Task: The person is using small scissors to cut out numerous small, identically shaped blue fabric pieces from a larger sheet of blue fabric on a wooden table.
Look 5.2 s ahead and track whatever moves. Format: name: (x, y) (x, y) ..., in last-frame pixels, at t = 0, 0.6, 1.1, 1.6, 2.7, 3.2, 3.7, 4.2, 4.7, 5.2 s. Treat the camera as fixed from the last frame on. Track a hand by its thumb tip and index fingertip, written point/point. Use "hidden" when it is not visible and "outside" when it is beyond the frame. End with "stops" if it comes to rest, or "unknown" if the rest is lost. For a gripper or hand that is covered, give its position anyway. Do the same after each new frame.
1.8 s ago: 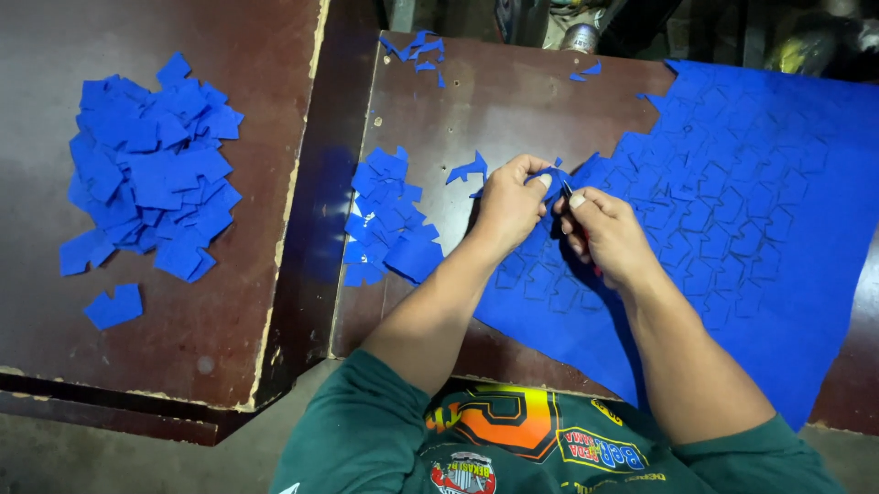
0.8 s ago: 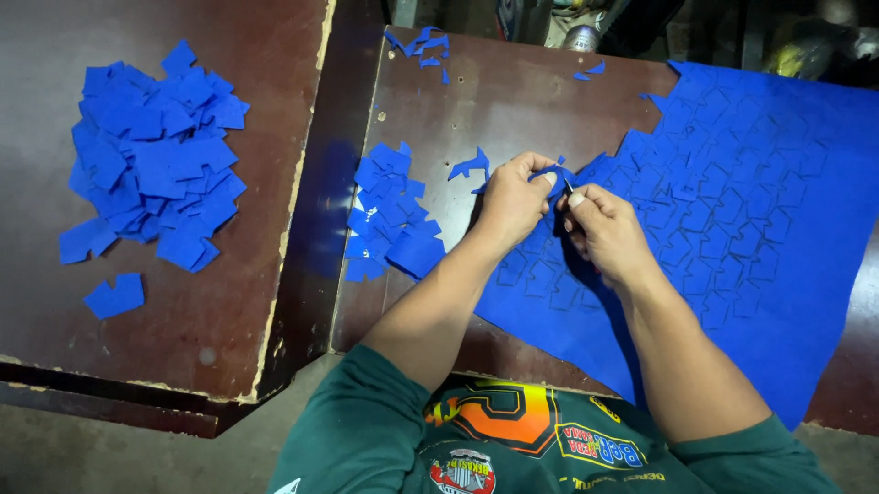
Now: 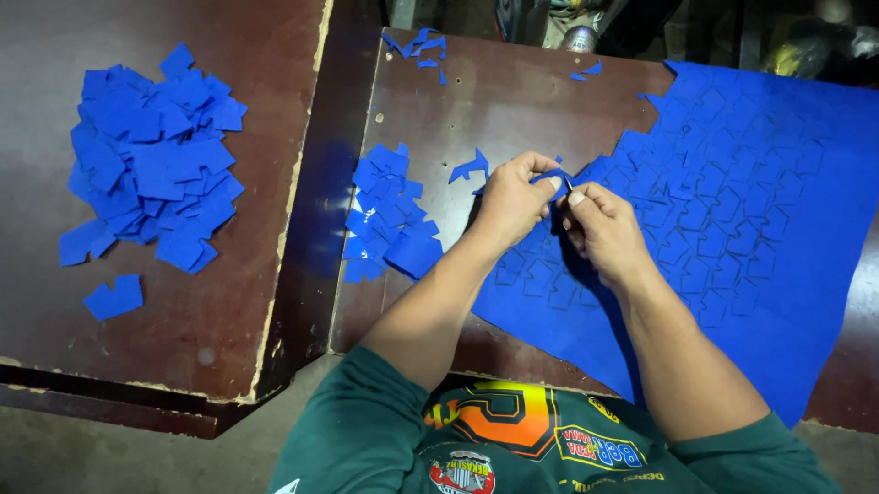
small red-handled scissors: (574, 202) (573, 203) (575, 202) (600, 200) (579, 219) (572, 205) (572, 204) (572, 203) stops
left hand: (554, 182)/(560, 173) (556, 185)/(561, 177) (560, 191)/(558, 172) (562, 210)/(571, 166) (545, 161)/(545, 162) (550, 163)/(551, 165) (556, 167)/(557, 170) (556, 170)/(557, 171) (555, 172)/(558, 172) (562, 179)/(565, 180)
right hand: (574, 195)/(561, 207) (574, 195)/(562, 206) (575, 194)/(564, 203) (585, 189)/(581, 182) (580, 199)/(566, 177) (578, 195)/(558, 188) stops

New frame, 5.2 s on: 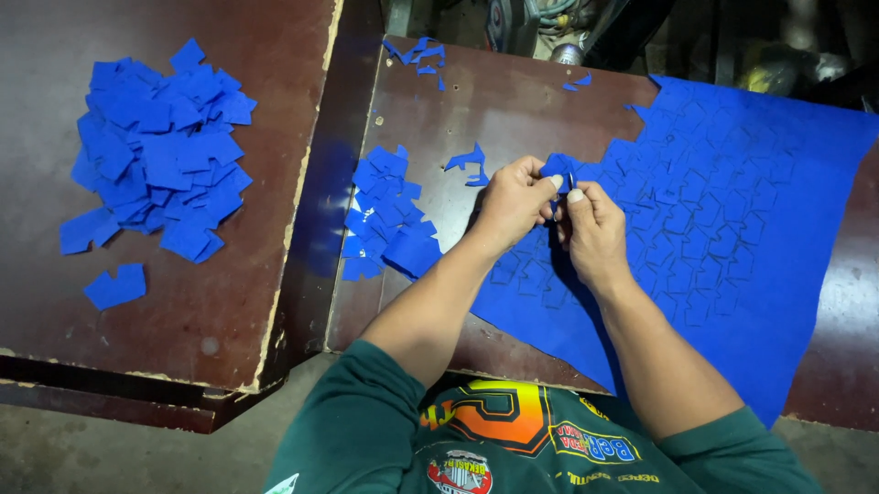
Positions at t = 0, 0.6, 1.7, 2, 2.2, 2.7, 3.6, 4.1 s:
small red-handled scissors: (571, 202) (575, 201) (564, 215) stops
large blue fabric sheet: (685, 236) (687, 237) (676, 238) (666, 238) stops
left hand: (557, 183)/(559, 184) (559, 192)/(563, 191) (538, 170)/(547, 158) (540, 171)/(546, 161) stops

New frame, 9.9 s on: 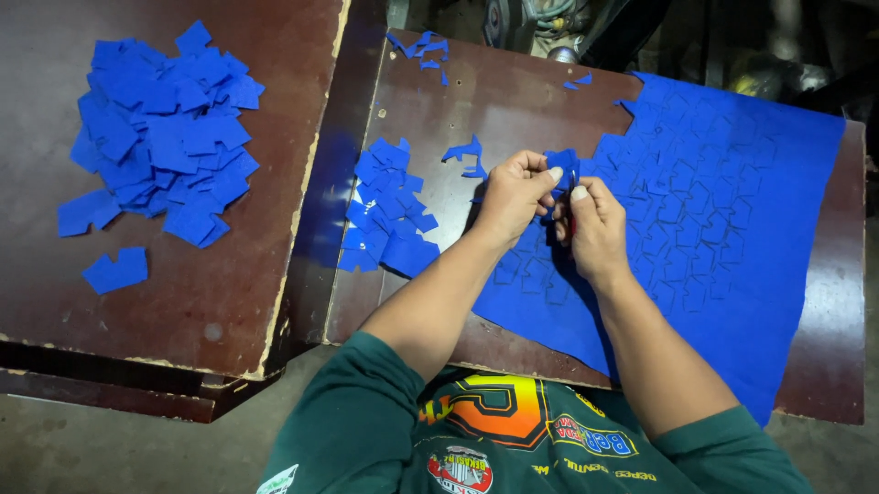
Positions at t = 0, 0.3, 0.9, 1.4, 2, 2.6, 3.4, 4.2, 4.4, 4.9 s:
right hand: (578, 188)/(560, 189) (576, 189)/(556, 193) (576, 188)/(556, 191) (574, 188)/(556, 194) (580, 188)/(561, 187) (555, 202)/(562, 191) (571, 199)/(553, 187) (569, 193)/(552, 191) stops

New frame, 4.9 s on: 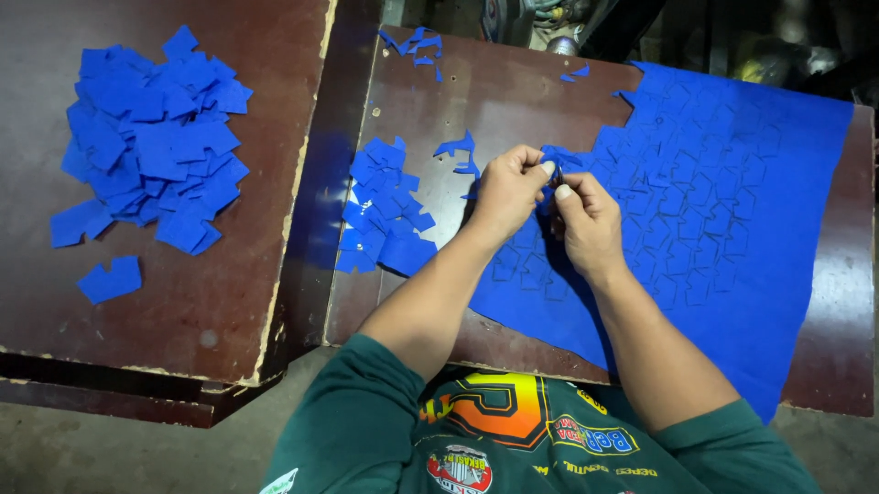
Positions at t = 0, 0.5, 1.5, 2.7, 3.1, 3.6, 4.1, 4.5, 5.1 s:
small red-handled scissors: (560, 199) (560, 197) (563, 195) (562, 195) (565, 193) (588, 206) (582, 206) (563, 203) (563, 198)
left hand: (549, 165)/(549, 168) (551, 166)/(552, 169) (557, 172)/(558, 173) (556, 167)/(557, 173) (557, 172)/(559, 174) (547, 170)/(554, 165) (546, 173)/(553, 160) (537, 155)/(536, 148) (544, 160)/(546, 154)
right hand: (562, 189)/(551, 186) (563, 186)/(553, 182) (567, 185)/(555, 184) (568, 184)/(557, 183) (571, 183)/(559, 183) (609, 173)/(586, 169) (595, 177)/(576, 165) (566, 193)/(549, 186) (566, 188)/(549, 191)

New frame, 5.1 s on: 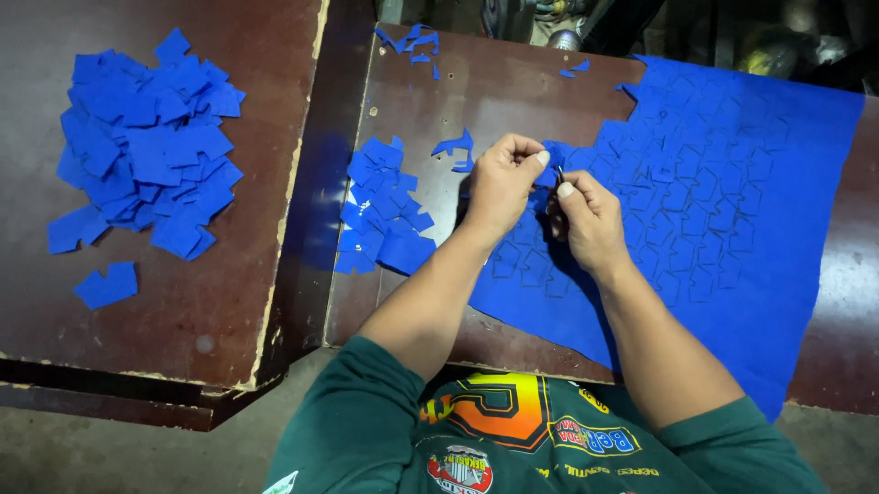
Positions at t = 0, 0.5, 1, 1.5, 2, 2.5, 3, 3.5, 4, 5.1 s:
small red-handled scissors: (562, 196) (562, 196) (562, 194) (563, 193) (563, 193) (561, 194) (561, 193) (563, 191) (565, 191) (582, 203)
large blue fabric sheet: (674, 220) (675, 219) (675, 219) (675, 219) (673, 219) (672, 219) (672, 218) (673, 219) (677, 219) (699, 241)
left hand: (542, 158)/(544, 152) (545, 157)/(545, 150) (543, 158)/(543, 151) (549, 168)/(547, 156) (548, 173)/(550, 159) (546, 173)/(548, 160) (547, 172)/(549, 160) (550, 165)/(549, 163) (552, 169)/(552, 165) (522, 157)/(519, 142)
right hand: (565, 186)/(548, 189) (565, 186)/(549, 191) (563, 185)/(547, 189) (565, 184)/(551, 191) (564, 185)/(553, 193) (563, 186)/(553, 195) (563, 184)/(553, 196) (563, 182)/(552, 194) (566, 186)/(555, 191) (595, 174)/(580, 163)

